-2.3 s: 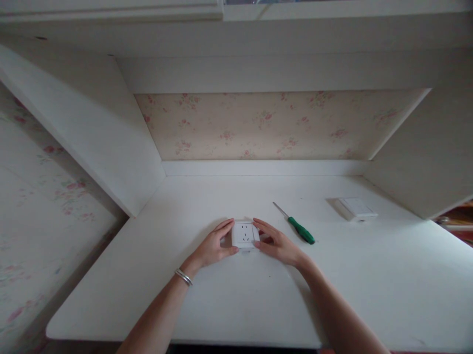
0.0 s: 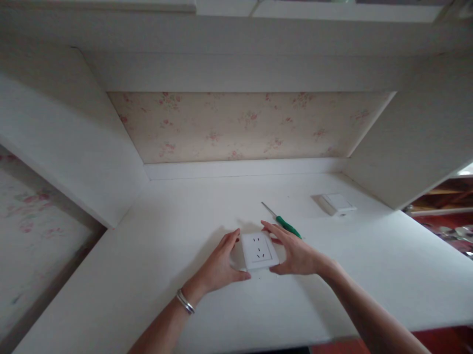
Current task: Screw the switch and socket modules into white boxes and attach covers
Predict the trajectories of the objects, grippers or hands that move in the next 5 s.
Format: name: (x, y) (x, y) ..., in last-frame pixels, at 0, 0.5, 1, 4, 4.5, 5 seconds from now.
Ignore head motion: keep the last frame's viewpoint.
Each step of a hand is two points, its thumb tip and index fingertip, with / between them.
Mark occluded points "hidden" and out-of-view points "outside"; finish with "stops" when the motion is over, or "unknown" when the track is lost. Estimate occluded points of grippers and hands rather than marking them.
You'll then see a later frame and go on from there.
white box with socket module: (259, 250) (354, 234) hidden hidden hidden (360, 231)
white square cover frame: (259, 249) (355, 232) hidden hidden hidden (362, 228)
left hand: (248, 279)/(239, 230) (250, 273)/(244, 236) (246, 265)/(246, 240) (242, 259)/(247, 250) stops
right hand: (275, 271)/(265, 222) (366, 245)/(358, 215) unknown

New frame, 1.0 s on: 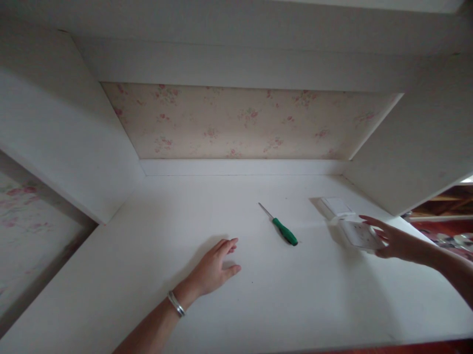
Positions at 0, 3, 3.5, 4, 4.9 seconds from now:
left hand: (238, 268)/(239, 242) (234, 262)/(240, 253) (234, 263)/(240, 253) (234, 264)/(240, 254) (222, 253)/(229, 245)

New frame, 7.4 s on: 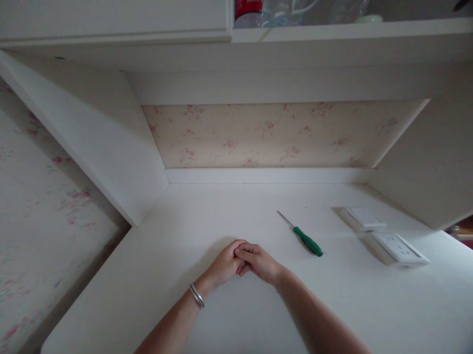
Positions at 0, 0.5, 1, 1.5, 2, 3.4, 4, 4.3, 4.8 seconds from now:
white box with socket module: (399, 250) (399, 250) (399, 250) (399, 250) (399, 250) (390, 242) (246, 232) (243, 234) (249, 237)
white square cover frame: (401, 248) (401, 248) (401, 248) (401, 248) (401, 248) (392, 240) (245, 230) (243, 232) (249, 235)
left hand: (244, 258)/(252, 249) (244, 261)/(252, 251) (244, 262)/(252, 251) (244, 262)/(252, 252) (245, 261)/(252, 252) (253, 262)/(254, 261) (233, 239)/(235, 231) (240, 243)/(241, 228) (243, 252)/(240, 231)
right hand: (236, 252)/(236, 260) (236, 253)/(236, 261) (236, 253)/(237, 262) (236, 253)/(238, 263) (236, 253)/(237, 263) (376, 244)/(405, 229) (245, 243)/(258, 220) (244, 243)/(255, 226) (263, 245)/(260, 233)

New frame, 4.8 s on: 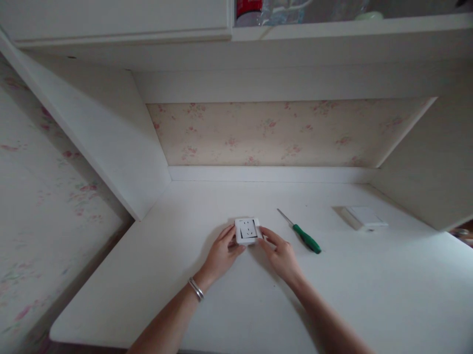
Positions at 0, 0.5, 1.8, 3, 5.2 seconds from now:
white square cover frame: (248, 229) (244, 226) (181, 198) (175, 197) (175, 197)
green-handled screwdriver: (300, 232) (300, 232) (300, 232) (300, 219) (250, 204)
left hand: (243, 246)/(240, 226) (234, 235)/(238, 229) (173, 198)/(173, 204) (248, 247)/(240, 221) (249, 250)/(243, 222)
right hand: (261, 240)/(260, 229) (258, 245)/(256, 226) (262, 245)/(257, 231) (308, 218)/(313, 217) (244, 201)/(244, 195)

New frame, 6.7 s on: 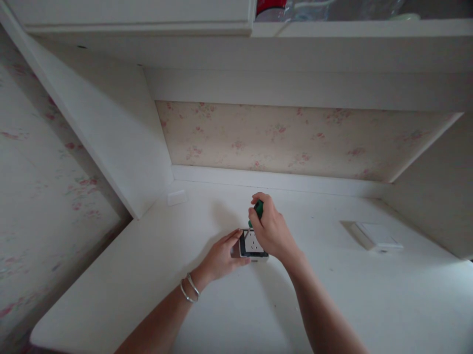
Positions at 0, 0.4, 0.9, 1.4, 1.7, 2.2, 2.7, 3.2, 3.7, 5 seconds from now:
green-handled screwdriver: (256, 213) (245, 214) (245, 215) (239, 216) (241, 216) (245, 214) (239, 217) (242, 218) (246, 218) (242, 216)
right hand: (254, 210)/(252, 198) (240, 209)/(239, 199) (239, 207)/(245, 202) (230, 212)/(244, 206) (243, 215)/(241, 209) (248, 214)/(243, 207) (237, 213)/(227, 210) (234, 213)/(238, 208) (234, 210)/(254, 213) (237, 218)/(234, 207)

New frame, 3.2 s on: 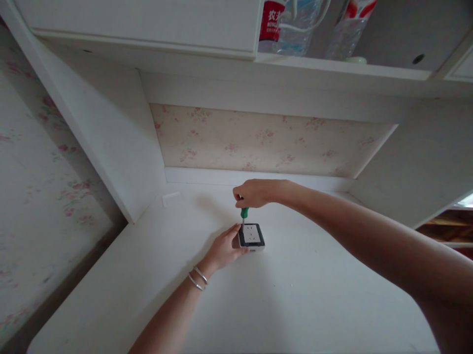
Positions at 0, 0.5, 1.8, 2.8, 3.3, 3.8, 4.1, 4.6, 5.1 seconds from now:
right hand: (238, 206)/(240, 202) (238, 204)/(255, 206) (242, 210)/(237, 202) (241, 203)/(242, 201) (242, 210)/(233, 200) (242, 206)/(241, 200) (240, 206)/(240, 203) (244, 209)/(241, 199) (243, 213)/(235, 201)

